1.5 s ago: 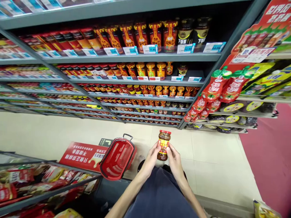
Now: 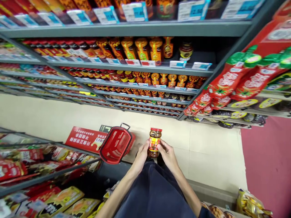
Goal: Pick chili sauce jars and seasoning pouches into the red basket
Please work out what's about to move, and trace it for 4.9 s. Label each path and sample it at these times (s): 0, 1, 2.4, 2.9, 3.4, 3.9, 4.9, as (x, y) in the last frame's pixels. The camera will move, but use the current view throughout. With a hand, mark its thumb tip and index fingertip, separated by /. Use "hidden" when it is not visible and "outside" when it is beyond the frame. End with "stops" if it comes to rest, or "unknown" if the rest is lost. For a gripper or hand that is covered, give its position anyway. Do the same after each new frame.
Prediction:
chili sauce jar with red lid and red-yellow label: (155, 143) (131, 123) (154, 128) stops
left hand: (149, 141)/(154, 139) (127, 123)/(132, 121) (155, 129)/(156, 126) stops
right hand: (158, 145)/(157, 137) (130, 124)/(133, 121) (154, 129)/(154, 127) (156, 130)/(156, 127) (155, 130)/(156, 126) (155, 130)/(156, 127) (160, 127)/(160, 124)

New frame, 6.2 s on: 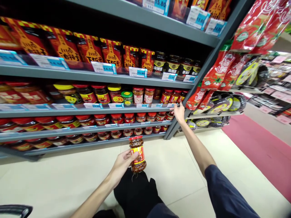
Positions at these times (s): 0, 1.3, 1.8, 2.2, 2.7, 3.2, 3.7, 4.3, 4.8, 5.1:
right hand: (175, 103)/(180, 102) (178, 105)/(180, 103) (177, 106)/(179, 101) (176, 106)/(177, 101) (176, 106)/(177, 101) (175, 105)/(175, 101) (173, 103)/(176, 100) (157, 137)/(155, 135) (175, 102)/(178, 99) (174, 101)/(175, 100)

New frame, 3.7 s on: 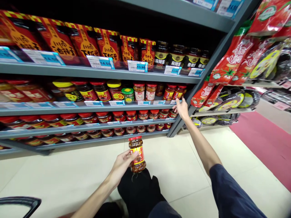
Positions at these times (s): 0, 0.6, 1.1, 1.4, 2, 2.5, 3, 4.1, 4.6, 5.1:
chili sauce jar with red lid and red-yellow label: (137, 154) (139, 154) (137, 156) (137, 156) (141, 156) (141, 155) (143, 150) (183, 97) (182, 95) (177, 93)
small red-lidded chili jar with yellow label: (179, 93) (179, 93) (179, 93) (179, 93) (178, 93) (171, 93) stops
small red-lidded chili jar with yellow label: (169, 93) (169, 93) (169, 93) (169, 93) (168, 93) (161, 93) stops
left hand: (139, 151)/(141, 150) (141, 150)/(142, 150) (140, 153)/(141, 152) (139, 152)/(140, 152) (144, 153)/(145, 152) (144, 151)/(145, 151) (149, 150)/(146, 144) (191, 97)/(195, 87) (187, 95)/(189, 87) (184, 91)/(182, 86)
right hand: (177, 99)/(180, 97) (160, 135)/(158, 134) (179, 99)/(183, 96) (178, 98)/(179, 96) (177, 97)/(177, 97) (170, 97)/(171, 97) (160, 137)/(158, 131) (181, 101)/(187, 94) (180, 99)/(182, 94) (180, 97)/(183, 93)

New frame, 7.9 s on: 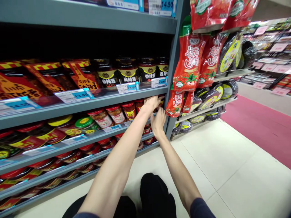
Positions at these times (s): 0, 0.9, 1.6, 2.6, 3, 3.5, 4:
right hand: (154, 111)/(156, 108) (151, 109)/(157, 107) (152, 110)/(157, 106) (157, 112)/(156, 113) (158, 113)/(158, 111) (151, 206)/(150, 198) outside

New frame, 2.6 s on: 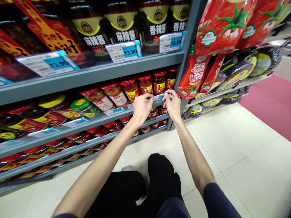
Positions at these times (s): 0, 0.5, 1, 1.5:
left hand: (154, 97)/(155, 98) (154, 100)/(154, 97) outside outside
right hand: (166, 92)/(165, 93) (168, 93)/(168, 90) (159, 183)/(158, 176) outside

